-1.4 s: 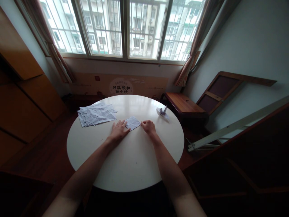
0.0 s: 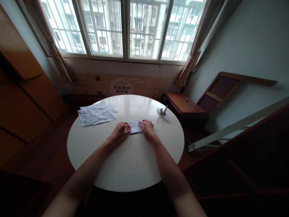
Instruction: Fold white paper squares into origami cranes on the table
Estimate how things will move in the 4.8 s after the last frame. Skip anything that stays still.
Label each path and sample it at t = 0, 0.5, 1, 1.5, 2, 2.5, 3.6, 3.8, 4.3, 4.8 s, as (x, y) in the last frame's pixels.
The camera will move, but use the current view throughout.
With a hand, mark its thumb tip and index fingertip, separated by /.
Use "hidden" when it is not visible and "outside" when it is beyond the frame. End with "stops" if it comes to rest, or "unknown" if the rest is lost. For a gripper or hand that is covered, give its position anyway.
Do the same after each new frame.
left hand: (131, 129)/(132, 130) (134, 135)/(135, 130) (130, 130)/(130, 125) (130, 130)/(130, 125) (131, 129)/(131, 129) (130, 128)/(131, 129) (130, 128)/(130, 129) (130, 128)/(130, 129) (129, 128)/(131, 127) (131, 132)/(136, 129)
right hand: (140, 126)/(139, 123) (138, 126)/(136, 124) (135, 129)/(133, 127) (134, 130)/(133, 127) (135, 130)/(133, 127) (134, 130)/(132, 128) (138, 125)/(136, 125) (138, 125)/(137, 125) (140, 124)/(140, 124) (141, 124)/(141, 124)

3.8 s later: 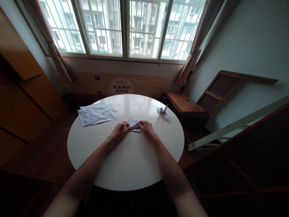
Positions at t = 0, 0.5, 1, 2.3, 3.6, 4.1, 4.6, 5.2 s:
left hand: (130, 127)/(130, 129) (129, 128)/(131, 127) (131, 131)/(136, 128) (132, 131)/(133, 124) (130, 129)/(131, 125) (133, 132)/(134, 132) (134, 131)/(136, 130) (132, 131)/(136, 130)
right hand: (138, 124)/(137, 124) (140, 123)/(140, 124) (141, 123)/(141, 124) (140, 123)/(137, 121) (134, 126)/(134, 126) (141, 122)/(141, 120) (140, 124)/(142, 122) (134, 126)/(133, 124)

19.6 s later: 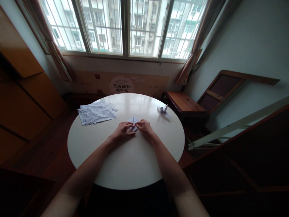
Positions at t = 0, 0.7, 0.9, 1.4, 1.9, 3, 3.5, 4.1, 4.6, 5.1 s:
left hand: (134, 133)/(135, 127) (134, 132)/(135, 127) (134, 132)/(135, 127) (134, 132)/(135, 127) (134, 132)/(135, 127) (134, 132)/(135, 127) (133, 132)/(135, 128) (130, 129)/(134, 127) (131, 128)/(135, 126) (130, 126)/(133, 123)

